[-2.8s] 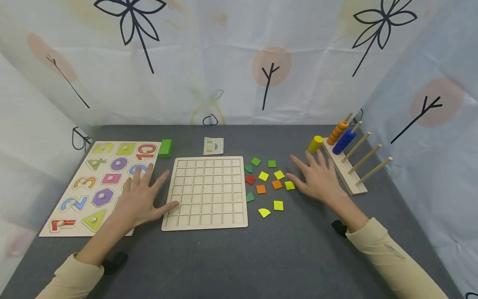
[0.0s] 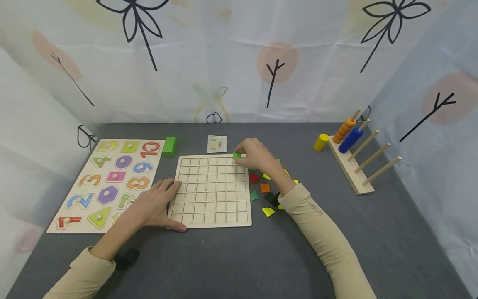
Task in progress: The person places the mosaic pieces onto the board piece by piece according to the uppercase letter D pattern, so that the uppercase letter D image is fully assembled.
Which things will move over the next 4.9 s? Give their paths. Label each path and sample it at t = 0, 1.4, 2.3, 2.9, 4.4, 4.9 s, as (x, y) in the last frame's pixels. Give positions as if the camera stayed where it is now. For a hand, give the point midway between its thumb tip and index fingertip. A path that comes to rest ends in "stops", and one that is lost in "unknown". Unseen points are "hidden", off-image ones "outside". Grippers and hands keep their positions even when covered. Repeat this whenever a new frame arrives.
green square tile: (237, 156) (192, 168) stops
right hand: (234, 157) (190, 169) (194, 174) (190, 173) (261, 156) (271, 163)

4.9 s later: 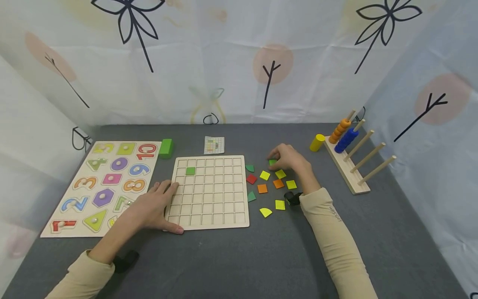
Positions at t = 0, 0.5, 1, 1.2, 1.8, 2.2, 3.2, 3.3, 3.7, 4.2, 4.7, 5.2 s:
green square tile: (272, 163) (272, 162) (272, 162) (271, 162) (267, 162) (258, 159) (218, 163) (215, 165) (205, 167) (200, 169) stops
right hand: (268, 164) (270, 164) (268, 165) (268, 164) (264, 163) (254, 161) (213, 165) (210, 166) (199, 168) (195, 170) stops

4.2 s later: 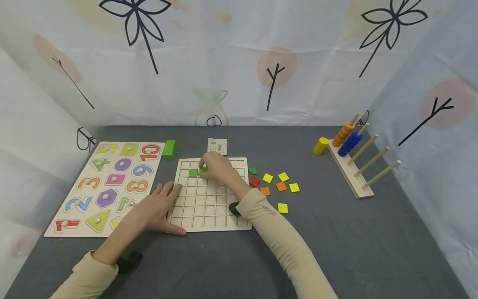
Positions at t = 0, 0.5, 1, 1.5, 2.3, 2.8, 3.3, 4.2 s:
right hand: (198, 172) (197, 173) (197, 175) (198, 173) (235, 164) (255, 171) (261, 180) (265, 181)

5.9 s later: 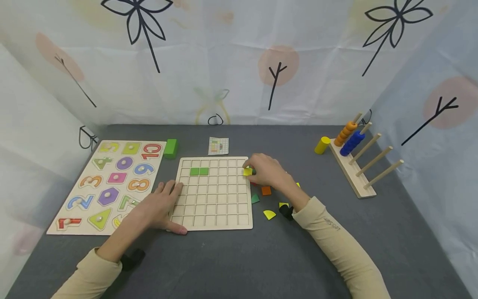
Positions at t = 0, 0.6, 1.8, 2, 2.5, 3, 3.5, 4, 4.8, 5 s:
yellow square tile: (247, 172) (233, 171) (216, 170) stops
right hand: (243, 174) (229, 173) (212, 172) (211, 172) (210, 171) (210, 173) (212, 173) (231, 171) (250, 170) (250, 169)

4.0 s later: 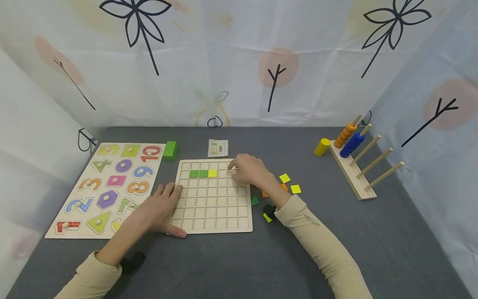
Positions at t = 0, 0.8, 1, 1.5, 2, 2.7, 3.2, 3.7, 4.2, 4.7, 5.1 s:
dark green quarter-circle tile: (254, 171) (254, 171) (254, 171) (256, 170) (259, 169) (257, 168) (245, 169) (228, 176) (223, 180) stops
right hand: (230, 173) (250, 172) (250, 172) (253, 165) (256, 171) (252, 170) (240, 170) (223, 177) (218, 182) stops

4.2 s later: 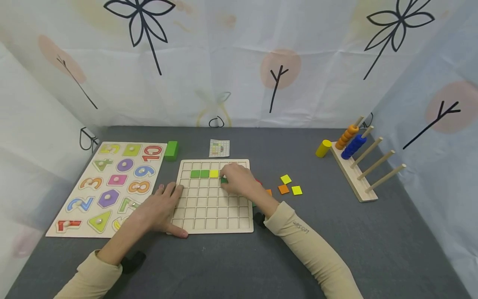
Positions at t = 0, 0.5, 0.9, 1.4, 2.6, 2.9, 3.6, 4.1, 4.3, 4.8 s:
red square tile: (259, 183) (259, 183) (259, 183) hidden (256, 183) (257, 183) (259, 183) (256, 181) (252, 181) (241, 183)
right hand: (220, 183) (218, 184) (218, 185) (220, 182) (251, 186) (252, 185) (253, 186) (251, 183) (247, 185) (237, 185)

